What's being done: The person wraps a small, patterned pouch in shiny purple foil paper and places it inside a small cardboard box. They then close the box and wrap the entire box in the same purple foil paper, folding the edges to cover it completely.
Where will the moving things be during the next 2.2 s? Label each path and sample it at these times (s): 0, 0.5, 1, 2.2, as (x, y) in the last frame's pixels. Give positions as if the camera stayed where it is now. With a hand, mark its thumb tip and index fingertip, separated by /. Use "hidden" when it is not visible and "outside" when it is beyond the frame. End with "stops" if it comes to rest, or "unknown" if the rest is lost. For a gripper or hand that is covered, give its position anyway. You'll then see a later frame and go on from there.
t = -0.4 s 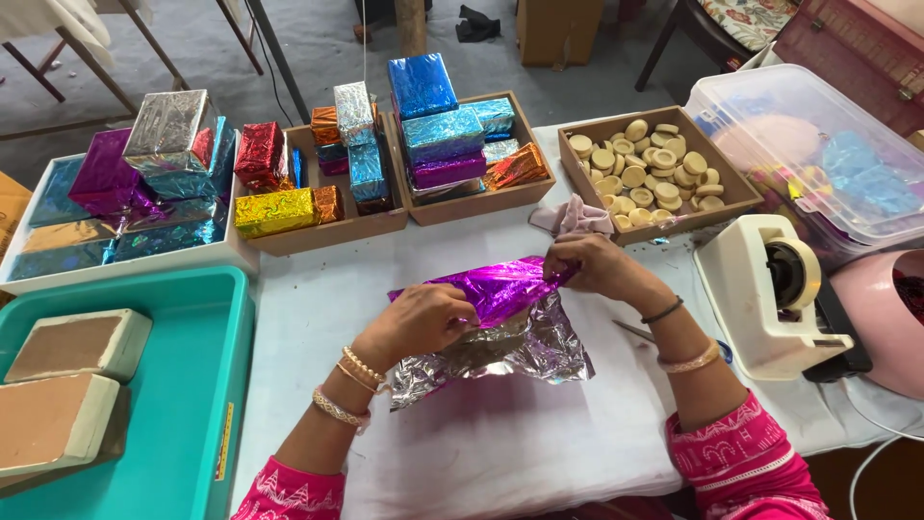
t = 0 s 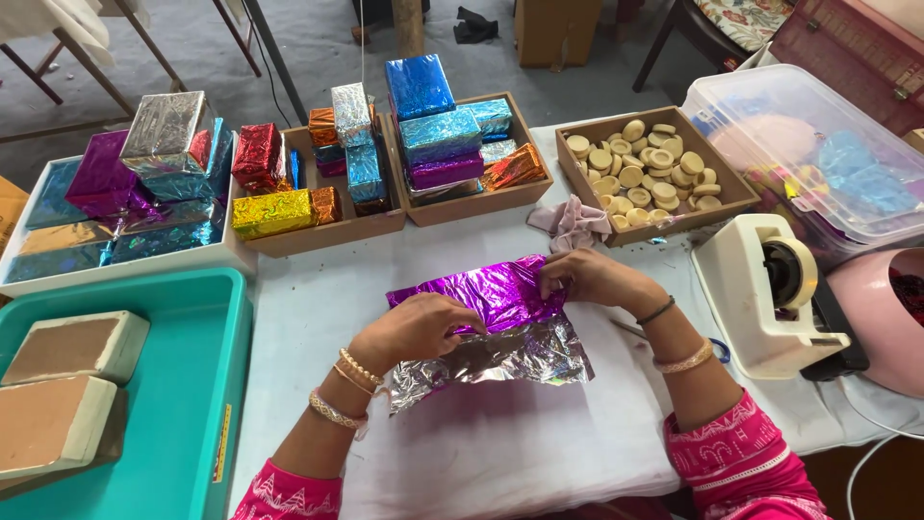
left hand: (457, 338)/(482, 331) (464, 340)/(479, 339) (432, 344)/(432, 340) (391, 287)/(403, 275)
right hand: (558, 303)/(548, 293) (539, 252)/(533, 248) (496, 325)/(486, 314) (487, 324)/(478, 311)

